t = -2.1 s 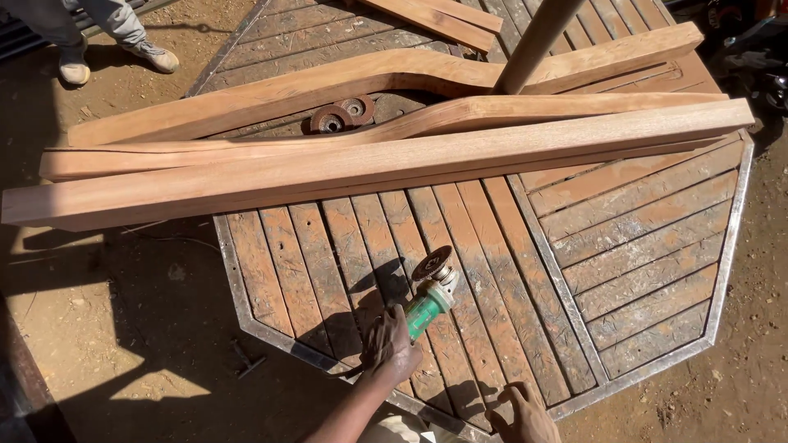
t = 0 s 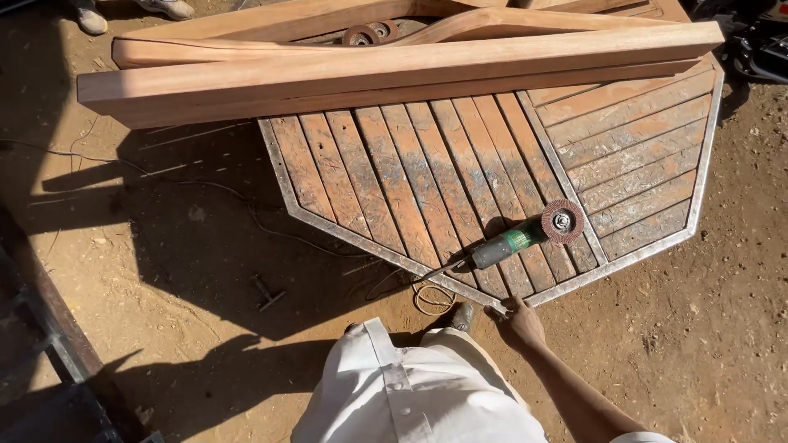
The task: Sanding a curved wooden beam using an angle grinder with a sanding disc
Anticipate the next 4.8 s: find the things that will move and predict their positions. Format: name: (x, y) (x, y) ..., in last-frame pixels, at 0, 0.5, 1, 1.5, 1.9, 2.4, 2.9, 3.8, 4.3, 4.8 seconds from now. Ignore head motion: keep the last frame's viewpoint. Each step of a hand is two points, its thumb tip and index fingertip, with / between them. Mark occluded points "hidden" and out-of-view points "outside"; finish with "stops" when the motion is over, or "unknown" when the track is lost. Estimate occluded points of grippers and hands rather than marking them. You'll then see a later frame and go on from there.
S-curved wooden beam: (394, 5) (394, 5) (394, 5) (394, 5) (394, 5) outside (441, 14) (243, 7) (238, 202) (421, 182)
right hand: (482, 308)/(499, 304) (481, 302)/(499, 300) (481, 256)/(484, 254) (483, 213)/(481, 212) (464, 83)/(469, 87) (473, 16)/outside (487, 14)/(488, 8) outside (258, 196)/(259, 173) (456, 178)/(455, 160)

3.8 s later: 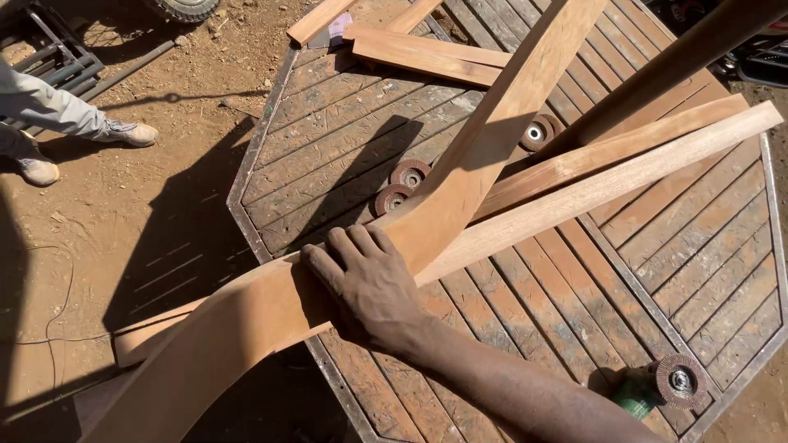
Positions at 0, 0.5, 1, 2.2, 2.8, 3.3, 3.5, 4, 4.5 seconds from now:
green angle grinder with sanding disc: (643, 394) (643, 394) (643, 394) (657, 426) outside outside outside outside outside
S-curved wooden beam: (289, 302) outside (499, 359) (625, 273) (689, 244) (703, 267) (714, 281) (714, 281) (722, 291)
right hand: (333, 283)/(307, 245) outside (551, 365)/(542, 341) (653, 436)/(638, 435) outside outside outside outside outside

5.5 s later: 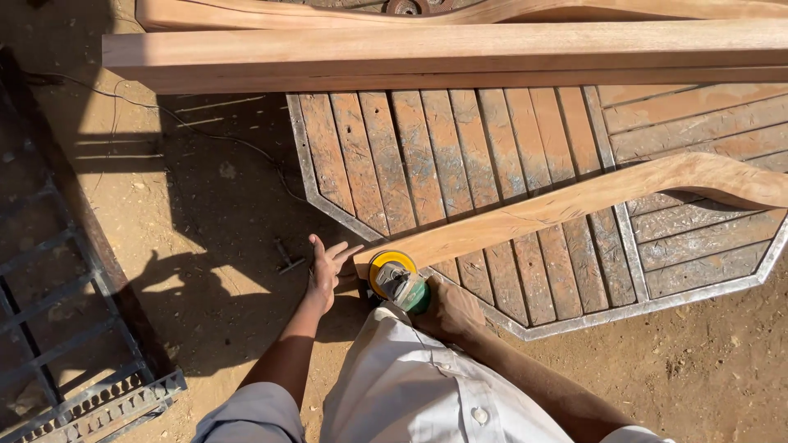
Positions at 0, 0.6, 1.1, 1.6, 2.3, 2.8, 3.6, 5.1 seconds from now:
green angle grinder with sanding disc: (410, 293) (607, 249) (455, 271) (651, 243) (636, 242) (514, 258) (571, 226) (667, 213)
S-curved wooden beam: (689, 171) (689, 171) (689, 171) (715, 165) (713, 168) (714, 167) (720, 164) (722, 163)
left hand: (309, 233)/(345, 244) (310, 237)/(342, 245) (323, 238)/(345, 240) (356, 257)/(350, 237) (361, 264)/(351, 242) stops
right hand: (411, 320)/(428, 295) (570, 252)/(602, 260) (457, 294)/(465, 272) (622, 248)/(641, 247) (616, 256)/(628, 246) (512, 289)/(530, 264) (561, 254)/(575, 233) (639, 222)/(656, 224)

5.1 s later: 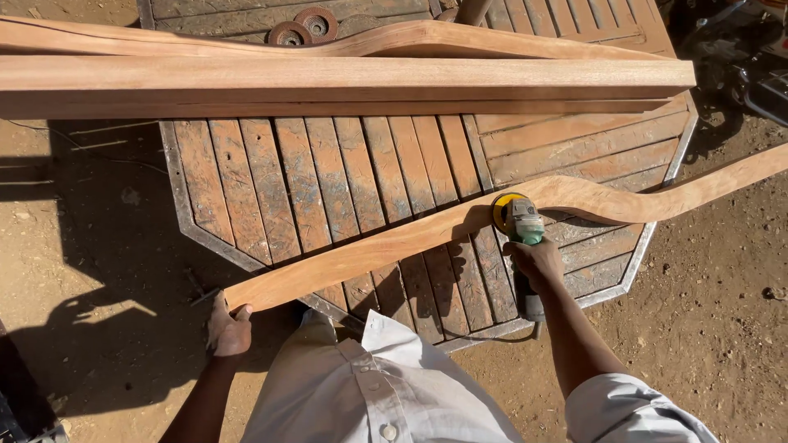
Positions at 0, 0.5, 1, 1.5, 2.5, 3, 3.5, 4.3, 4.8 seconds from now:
green angle grinder with sanding disc: (527, 237) (384, 274) (553, 252) (355, 290) (273, 318) (417, 280) (300, 307) (335, 317) (379, 304)
S-curved wooden beam: (561, 192) (561, 193) (561, 191) (560, 193) (541, 199) stops
left hand: (246, 304)/(219, 291) (245, 307)/(217, 293) (244, 307)/(216, 293) (229, 310)/(215, 295) (93, 324)/(153, 311) (98, 333)/(157, 325) (128, 296)/(182, 286) (112, 291)/(168, 279) (189, 283)/(225, 279)
right hand: (503, 247)/(522, 247) (385, 302)/(398, 276) (530, 264)/(545, 271) (374, 315)/(377, 290) (283, 336)/(289, 303) (399, 289)/(417, 286) (289, 336)/(313, 312) (365, 338)/(364, 310) (355, 323)/(381, 301)

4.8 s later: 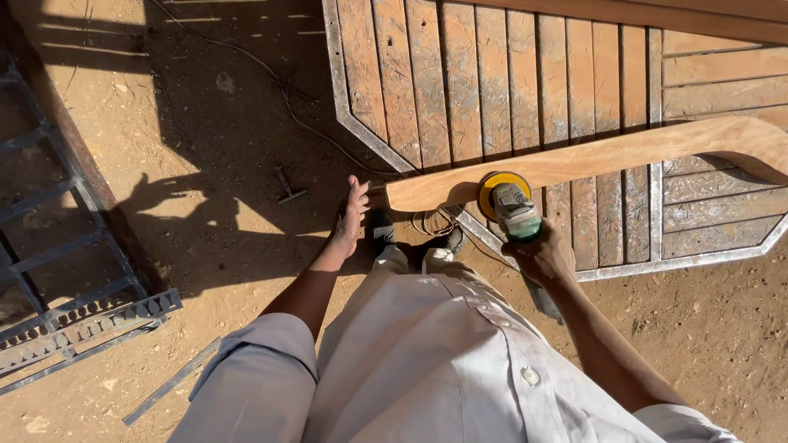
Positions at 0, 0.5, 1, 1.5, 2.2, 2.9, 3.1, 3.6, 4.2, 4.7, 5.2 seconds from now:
green angle grinder with sanding disc: (521, 229) (561, 219) (442, 216) (630, 205) (678, 202) (588, 208) (551, 218) (501, 247) (432, 266) (404, 232) (414, 222)
S-curved wooden beam: (736, 135) (736, 135) (736, 135) (761, 141) outside outside outside (758, 143) (605, 159) (581, 158) (580, 161)
left hand: (350, 178)/(367, 182) (322, 192)/(343, 196) (318, 180)/(344, 186) (397, 196)/(367, 200) (405, 203)/(376, 219) (575, 248)/(531, 225) (529, 247)/(509, 232) (528, 267)/(493, 238) (464, 278)/(421, 267) (430, 244)/(396, 244) (437, 236)/(414, 232)
right hand: (495, 244)/(521, 227) (537, 223)/(546, 222) (464, 241)/(467, 220) (614, 236)/(616, 214) (659, 203)/(671, 203) (591, 215)/(591, 208) (609, 261)/(588, 222) (682, 167)/(697, 105) (553, 158)/(538, 139) (643, 208)/(676, 151) (638, 219)/(661, 167)

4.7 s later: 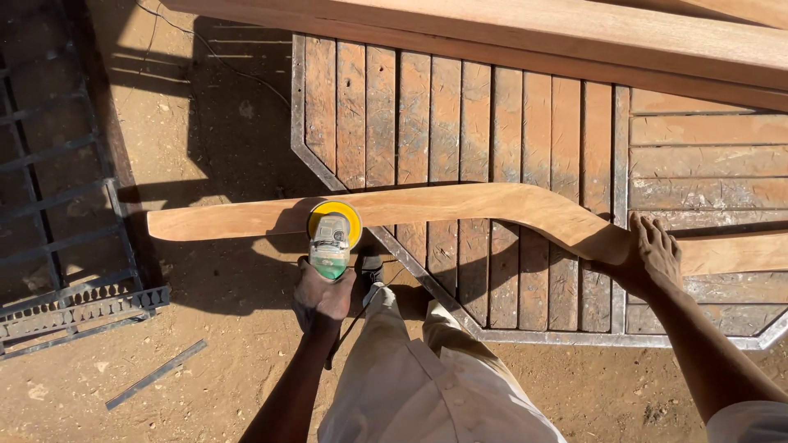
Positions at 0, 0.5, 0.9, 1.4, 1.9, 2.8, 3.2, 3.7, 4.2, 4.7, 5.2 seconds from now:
green angle grinder with sanding disc: (329, 256) (336, 247) (372, 234) (532, 239) (369, 244) (362, 259) (490, 230) (466, 230) (472, 213) (494, 237) (420, 231)
left hand: (352, 272)/(320, 267) (356, 264)/(337, 257) (394, 247)/(369, 240) (536, 259)/(504, 223) (392, 260)/(375, 258) (392, 272)/(353, 274) (506, 242)/(468, 222) (487, 248)/(455, 228) (491, 231)/(448, 203) (505, 260)/(480, 239) (443, 247)/(424, 237)
right hand: (593, 266)/(635, 209) (598, 278)/(629, 225) (597, 277)/(632, 230) (634, 275)/(693, 218) (668, 278)/(742, 238) (676, 283)/(740, 237) (672, 280)/(736, 236) (675, 281)/(731, 234) (650, 281)/(684, 233) (657, 279)/(689, 240) (661, 277)/(690, 237)

